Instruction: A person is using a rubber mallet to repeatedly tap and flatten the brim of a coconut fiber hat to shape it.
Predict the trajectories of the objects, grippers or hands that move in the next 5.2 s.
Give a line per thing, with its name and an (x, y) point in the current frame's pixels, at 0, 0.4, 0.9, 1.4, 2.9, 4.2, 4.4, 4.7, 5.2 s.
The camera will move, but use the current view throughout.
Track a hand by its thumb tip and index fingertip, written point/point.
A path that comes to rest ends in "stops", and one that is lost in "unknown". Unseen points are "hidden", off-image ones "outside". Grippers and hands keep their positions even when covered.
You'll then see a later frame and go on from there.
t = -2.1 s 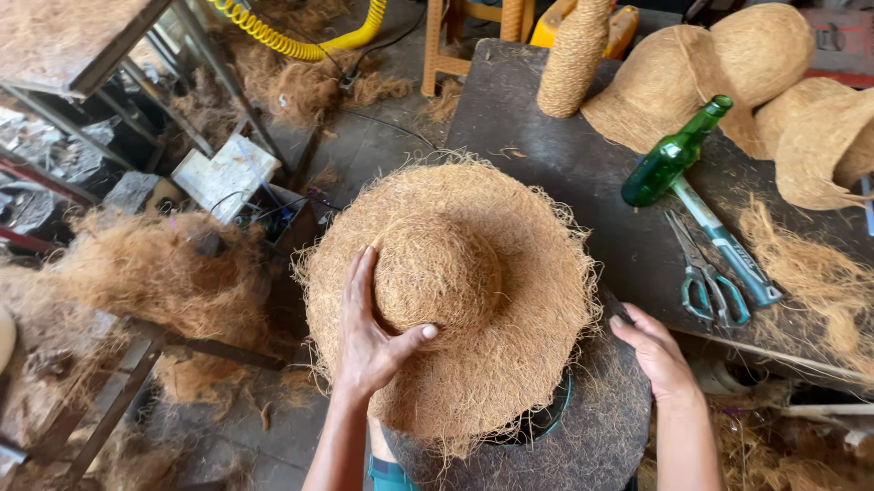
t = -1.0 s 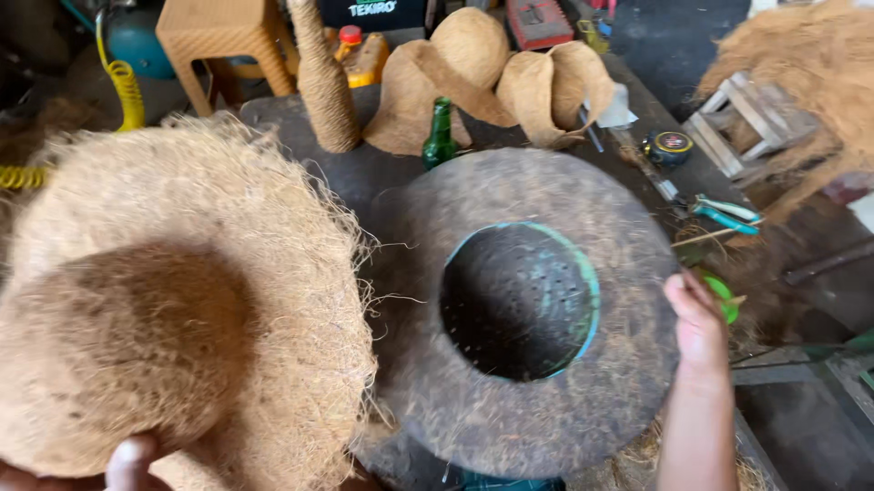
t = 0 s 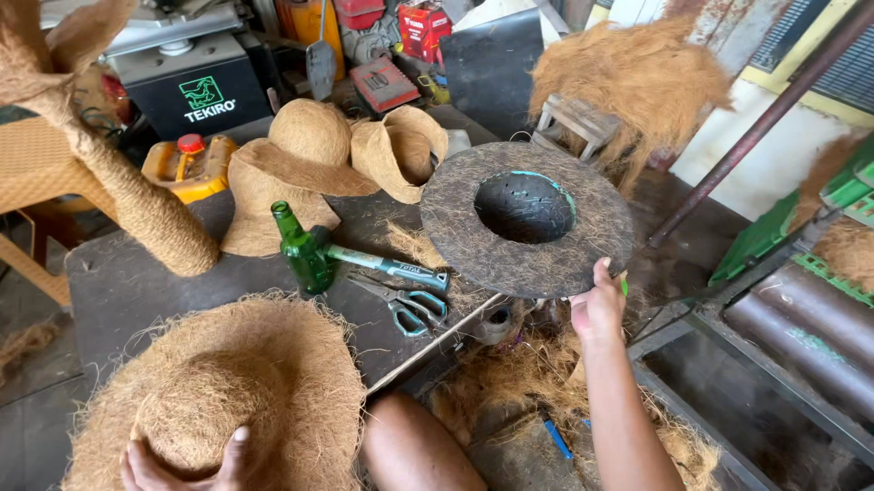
wide-brimmed coconut fiber hat: (212, 416) (214, 418) (224, 411) (223, 391) stops
dark round hat mold: (526, 215) (504, 227) stops
green glass bottle: (302, 252) (302, 252) (302, 252) (299, 260) (331, 327) (304, 320) (308, 320) (306, 323) (338, 438)
left hand: (241, 435)/(134, 439) (226, 423)/(116, 427) (220, 488)/(199, 489) (274, 482)/(245, 460) (247, 441)/(236, 447) outside outside outside (281, 471)/(267, 435)
right hand: (593, 274)/(614, 265) (603, 297)/(576, 297) (363, 309)/(364, 270) (251, 245)/(246, 220) (310, 389)/(329, 345) (285, 378)/(295, 348) (288, 379)/(296, 349) (287, 382)/(304, 348) (333, 473)/(324, 436)

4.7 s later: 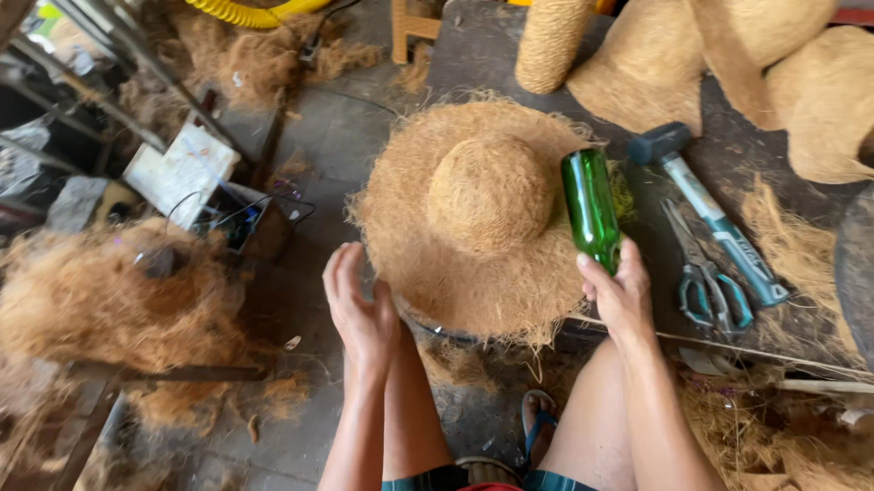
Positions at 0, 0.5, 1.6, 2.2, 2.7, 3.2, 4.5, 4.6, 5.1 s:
wide-brimmed coconut fiber hat: (486, 207) (486, 207) (486, 207) (486, 207) (486, 207) (486, 207) (460, 220) stops
green glass bottle: (593, 211) (552, 323) (571, 250) (575, 237) (557, 285) (589, 232) (552, 313) (546, 310) (558, 263)
left hand: (382, 286)/(361, 250) (555, 339)/(556, 298) (643, 232)/(627, 225) (661, 203)/(640, 200) (594, 311)/(587, 257) (685, 202)/(665, 186) (424, 357)/(463, 327) (450, 363)/(478, 325) (607, 291)/(589, 233)
right hand: (580, 262)/(607, 242) (562, 367)/(562, 326) (634, 300)/(645, 290) (645, 276)/(646, 270) (596, 353)/(592, 305) (654, 270)/(653, 273) (588, 362)/(595, 310) (582, 354)/(585, 309) (614, 294)/(605, 299)

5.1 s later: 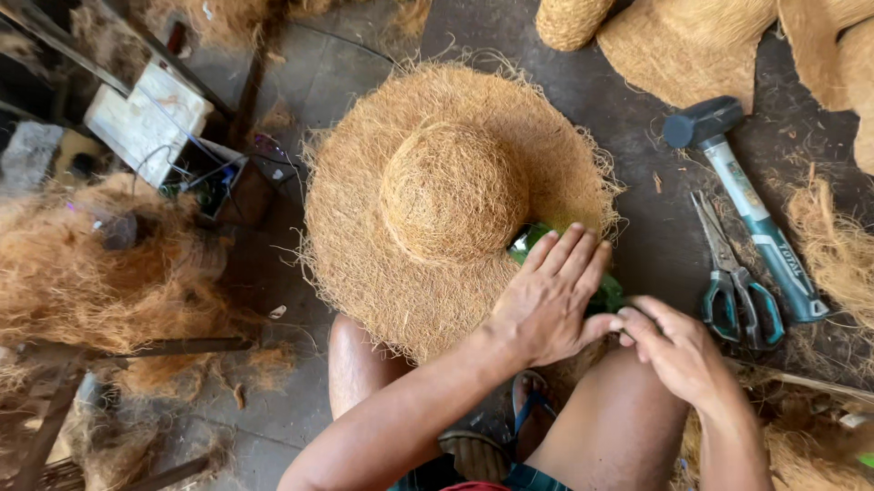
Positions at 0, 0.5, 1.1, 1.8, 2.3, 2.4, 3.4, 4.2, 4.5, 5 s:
green glass bottle: (567, 270) (616, 223) (678, 217) (568, 335) (577, 298) (577, 292) (595, 235) (638, 241) (766, 213) (592, 323)
left hand: (627, 325)/(609, 244) (709, 175)/(695, 125) (524, 241)/(472, 126) (545, 373)/(558, 326) (618, 364)/(605, 275) (628, 350)/(611, 266) (689, 239)/(664, 173) (710, 178)/(708, 118) (559, 243)/(530, 130) (520, 271)/(547, 179)
right hand: (630, 314)/(617, 313) (684, 224)/(679, 237) (683, 282)/(676, 283) (594, 387)/(613, 365) (615, 343)/(623, 333) (624, 334)/(631, 337) (681, 265)/(685, 298) (706, 208)/(676, 255) (734, 299)/(723, 281) (629, 377)/(641, 359)

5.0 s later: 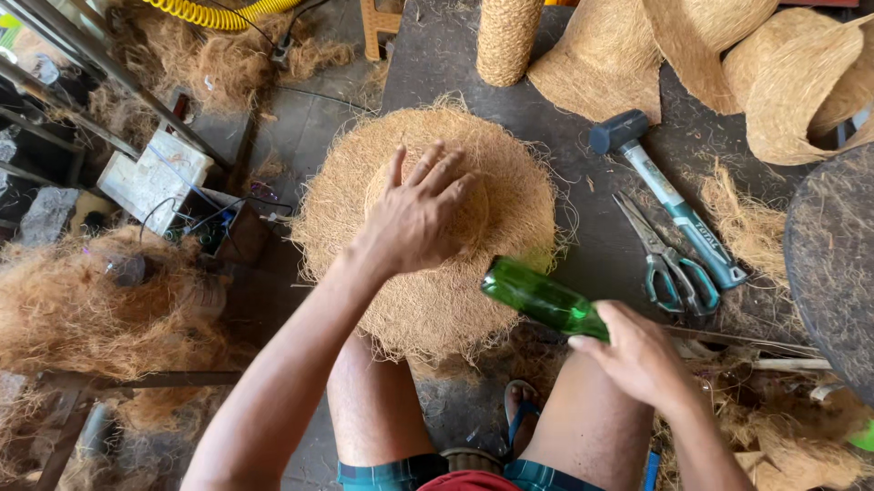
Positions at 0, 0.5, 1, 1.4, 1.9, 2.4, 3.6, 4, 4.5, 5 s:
green glass bottle: (544, 299) (523, 281) (528, 246) (560, 217) (532, 234) (566, 261) (538, 270) (537, 207) (539, 217) (541, 231)
left hand: (469, 251)/(479, 172) (536, 341)/(532, 270) (564, 255)/(555, 209) (589, 162)/(576, 144) (576, 242)/(562, 194) (499, 238)/(456, 165) (559, 326)/(557, 262) (597, 217)/(570, 176) (589, 236)/(548, 180) (583, 261)/(552, 198)
right hand: (579, 341)/(589, 325) (555, 321)/(570, 312) (584, 273)/(584, 286) (606, 202)/(610, 234) (573, 272)/(588, 259) (592, 311)/(595, 297) (581, 300)/(584, 273) (587, 245)/(591, 236) (589, 243)/(584, 205) (584, 259)/(585, 222)

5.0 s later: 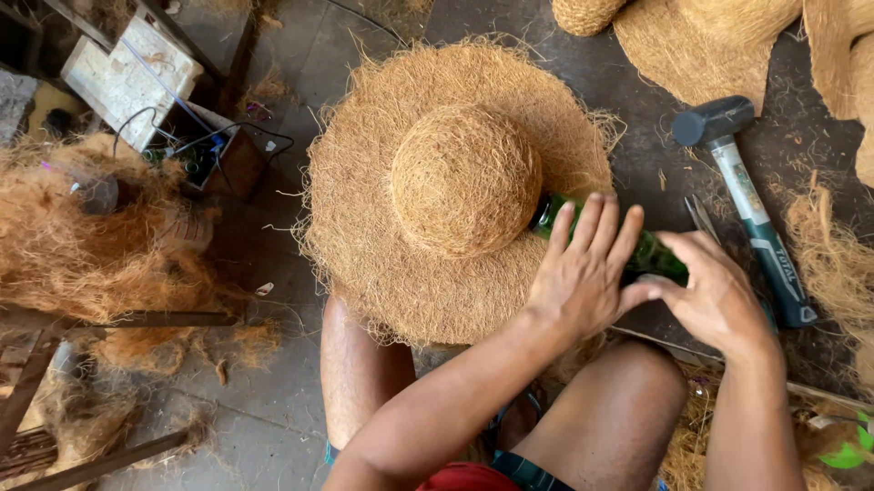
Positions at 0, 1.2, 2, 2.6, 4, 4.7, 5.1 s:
green glass bottle: (608, 240) (590, 275) (615, 306) (595, 279) (630, 209) (648, 298) (596, 308)
left hand: (661, 292)/(638, 208) (632, 384)/(625, 322) (495, 265)/(522, 135) (641, 368)/(635, 272) (734, 123)/(702, 73) (500, 266)/(553, 154) (591, 389)/(614, 319)
right hand: (650, 281)/(659, 236) (656, 317)/(653, 280) (647, 368)/(661, 349) (624, 320)/(634, 300) (710, 176)/(679, 218) (690, 351)/(688, 318) (622, 350)/(626, 329)

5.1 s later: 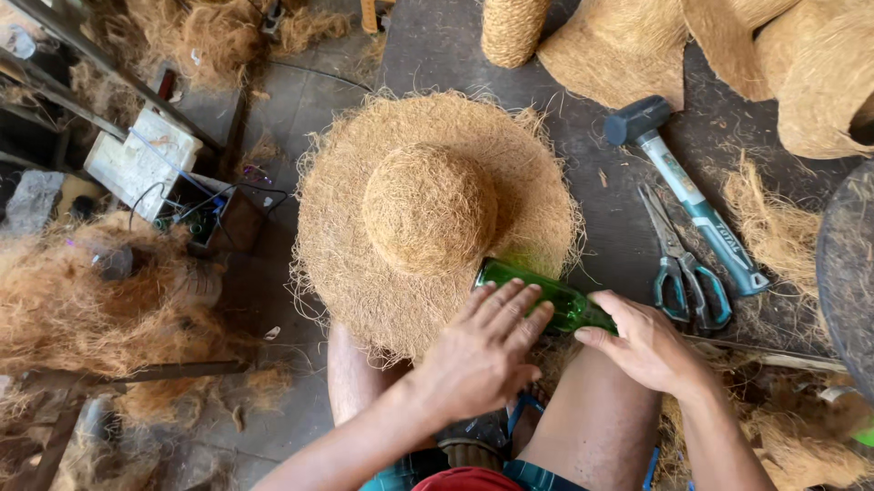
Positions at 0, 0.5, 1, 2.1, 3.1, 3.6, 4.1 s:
green glass bottle: (544, 297) (536, 266) (538, 230) (653, 197) (532, 260) (555, 245) (514, 257)
left hand: (541, 368)/(549, 301) (579, 329)/(564, 248) (599, 249)/(583, 194) (482, 245)/(461, 148) (581, 299)/(570, 237) (544, 321)/(531, 263) (479, 343)/(477, 302)
right hand: (578, 334)/(583, 316) (592, 296)/(593, 304) (612, 248)/(609, 256) (652, 271)/(645, 256) (579, 290)/(591, 278) (611, 241)/(603, 263) (525, 288)/(511, 294)

